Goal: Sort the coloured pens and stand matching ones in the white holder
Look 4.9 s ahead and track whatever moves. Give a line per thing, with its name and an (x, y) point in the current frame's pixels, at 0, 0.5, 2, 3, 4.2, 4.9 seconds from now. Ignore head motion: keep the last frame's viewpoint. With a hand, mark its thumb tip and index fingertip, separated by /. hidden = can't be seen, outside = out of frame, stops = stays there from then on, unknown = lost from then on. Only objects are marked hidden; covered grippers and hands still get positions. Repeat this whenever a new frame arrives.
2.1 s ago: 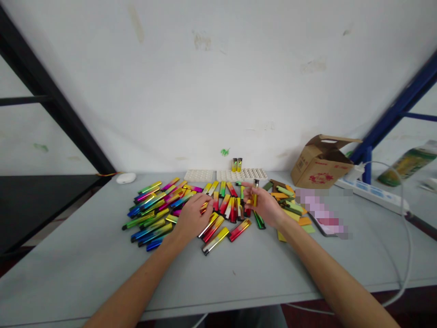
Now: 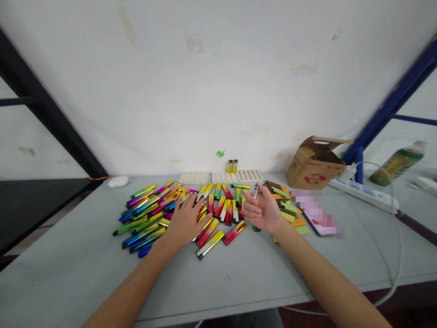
gold and silver lighter: (255, 193) (236, 204) (224, 216) hidden (198, 205) (205, 187)
left hand: (209, 213)/(205, 199) (215, 205)/(218, 197) (219, 208)/(220, 212) (221, 206)/(223, 201) (196, 187)/(201, 212) (201, 170)/(211, 188)
right hand: (255, 183)/(258, 204) (244, 186)/(226, 198) (228, 198)/(213, 211) unknown

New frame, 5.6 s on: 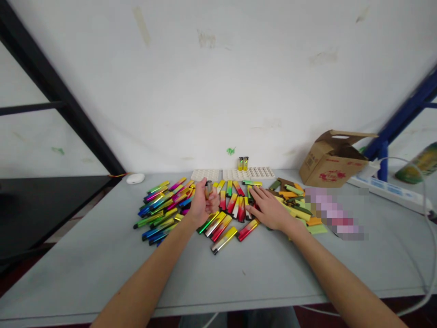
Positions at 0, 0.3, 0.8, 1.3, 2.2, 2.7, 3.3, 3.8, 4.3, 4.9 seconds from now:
gold and silver lighter: (209, 190) (212, 191) (216, 192) (216, 194) (224, 197) (230, 190) (241, 196) (250, 190) (238, 164) (234, 164)
left hand: (208, 176)/(209, 199) (212, 178)/(213, 199) (216, 182)/(217, 201) (215, 182)/(217, 201) (231, 188)/(231, 194) (237, 194)/(232, 192) (242, 194)/(245, 191) (240, 195)/(243, 199) (233, 198)/(234, 204) (231, 194)/(236, 200)

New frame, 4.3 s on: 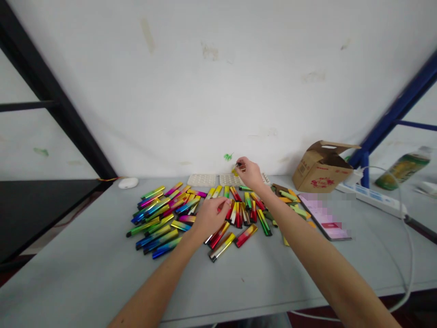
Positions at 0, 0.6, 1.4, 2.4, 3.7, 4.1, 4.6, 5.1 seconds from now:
gold and silver lighter: (223, 247) (223, 247) (223, 247) (223, 247) (221, 248) (232, 214) (231, 204) (209, 194)
left hand: (231, 203)/(232, 210) (229, 199)/(234, 205) (232, 202)/(235, 209) (230, 205)/(231, 209) (220, 198)/(223, 198) (215, 190)/(221, 193) (236, 198)/(239, 201) (224, 187)/(221, 199)
right hand: (237, 168)/(236, 164) (233, 170)/(232, 167) (237, 170)/(236, 161) (261, 204)/(244, 194) (228, 253)/(220, 248) (235, 218)/(230, 217) (241, 205)/(235, 209) (258, 191)/(252, 197)

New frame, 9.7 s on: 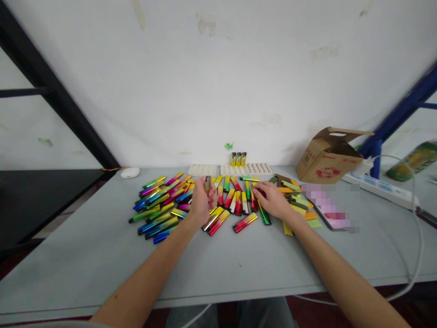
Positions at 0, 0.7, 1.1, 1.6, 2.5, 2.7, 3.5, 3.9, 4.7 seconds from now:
gold and silver lighter: (208, 187) (208, 187) (208, 188) (207, 188) (208, 188) (209, 187) (226, 189) (228, 189) (235, 199)
left hand: (205, 174)/(209, 194) (207, 171)/(211, 196) (206, 173)/(209, 195) (205, 173)/(209, 195) (208, 179)/(207, 196) (207, 176)/(209, 195) (232, 185)/(230, 186) (239, 195)/(228, 188) (243, 204)/(235, 199)
right hand: (254, 190)/(252, 193) (254, 190)/(252, 193) (254, 190)/(252, 193) (254, 191)/(252, 193) (254, 191)/(251, 193) (254, 191)/(252, 194) (255, 190)/(252, 191) (248, 194)/(244, 201) (243, 197)/(243, 210)

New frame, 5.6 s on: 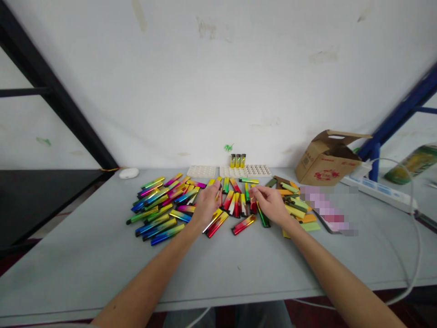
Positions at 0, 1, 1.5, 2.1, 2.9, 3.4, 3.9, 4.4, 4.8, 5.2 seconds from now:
gold and silver lighter: (218, 193) (210, 192) (214, 192) (223, 165) (228, 161) stops
left hand: (221, 180)/(221, 198) (212, 178)/(211, 199) (214, 178)/(220, 191) (224, 164)/(224, 161) (228, 162)/(229, 161) (226, 168)/(225, 160) (222, 207)/(225, 203) (217, 201)/(220, 187) (215, 195)/(215, 190) (207, 190)/(209, 192)
right hand: (253, 190)/(250, 198) (251, 197)/(245, 196) (251, 198)/(245, 197) (248, 200)/(243, 199) (246, 201)/(241, 201) (246, 201)/(241, 200) (244, 203)/(240, 192) (240, 205)/(236, 196) (242, 204)/(237, 198) (229, 214)/(221, 212)

